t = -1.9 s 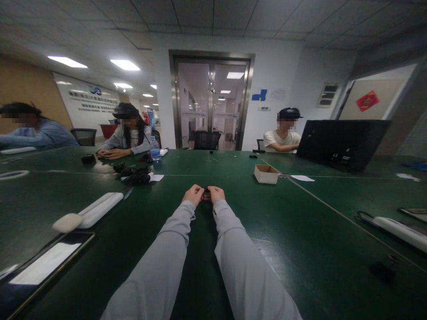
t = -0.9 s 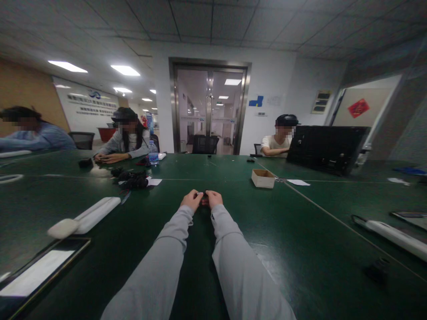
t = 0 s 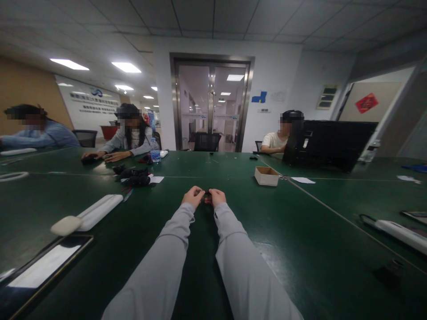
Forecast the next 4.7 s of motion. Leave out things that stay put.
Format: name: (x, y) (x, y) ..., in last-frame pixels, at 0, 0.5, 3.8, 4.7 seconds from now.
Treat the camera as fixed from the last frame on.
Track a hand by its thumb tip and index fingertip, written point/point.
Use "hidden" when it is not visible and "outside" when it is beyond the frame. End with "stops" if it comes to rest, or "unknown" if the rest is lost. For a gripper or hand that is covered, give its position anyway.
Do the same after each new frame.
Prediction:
left hand: (203, 192)/(202, 193) (202, 190)/(203, 196) (209, 190)/(209, 187) (209, 193)/(207, 192)
right hand: (209, 190)/(208, 191) (208, 191)/(207, 191) (206, 198)/(205, 190) (206, 201)/(209, 187)

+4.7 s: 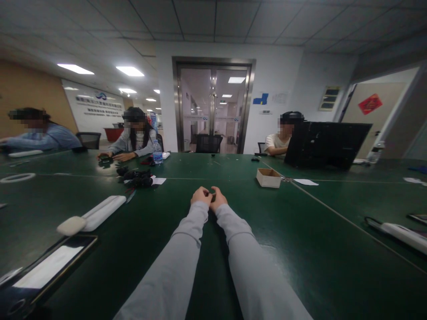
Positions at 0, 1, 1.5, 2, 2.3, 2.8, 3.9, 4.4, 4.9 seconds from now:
left hand: (211, 194)/(209, 194) (210, 192)/(208, 190) (210, 192)/(209, 191) (209, 191)/(209, 191) (208, 189)/(208, 194) (203, 187)/(203, 200) (209, 190)/(208, 198) stops
right hand: (208, 202)/(211, 188) (214, 193)/(215, 190) (213, 193)/(217, 190) (214, 192)/(215, 193) (213, 194)/(215, 194) (209, 194)/(210, 195) (216, 190)/(216, 192) stops

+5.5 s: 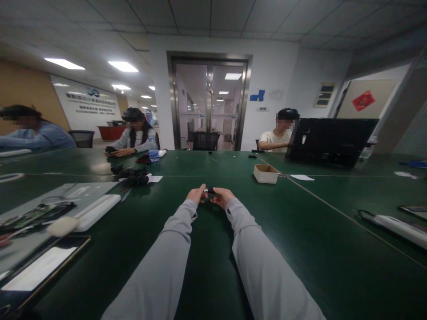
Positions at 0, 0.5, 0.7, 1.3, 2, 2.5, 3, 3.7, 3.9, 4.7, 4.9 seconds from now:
small black device with a silver connector: (210, 190) (218, 188) (223, 188) (209, 192) stops
left hand: (206, 186)/(207, 193) (210, 196)/(209, 198) (211, 212)/(212, 213) (205, 184)/(207, 192) (206, 187)/(205, 188) (206, 187)/(206, 194) (206, 187)/(206, 195) (207, 186)/(206, 196) (209, 189)/(207, 194) (208, 187)/(207, 197) (208, 189)/(207, 193)
right hand: (213, 188)/(213, 189) (221, 186)/(220, 187) (226, 185)/(226, 186) (211, 190)/(211, 190) stops

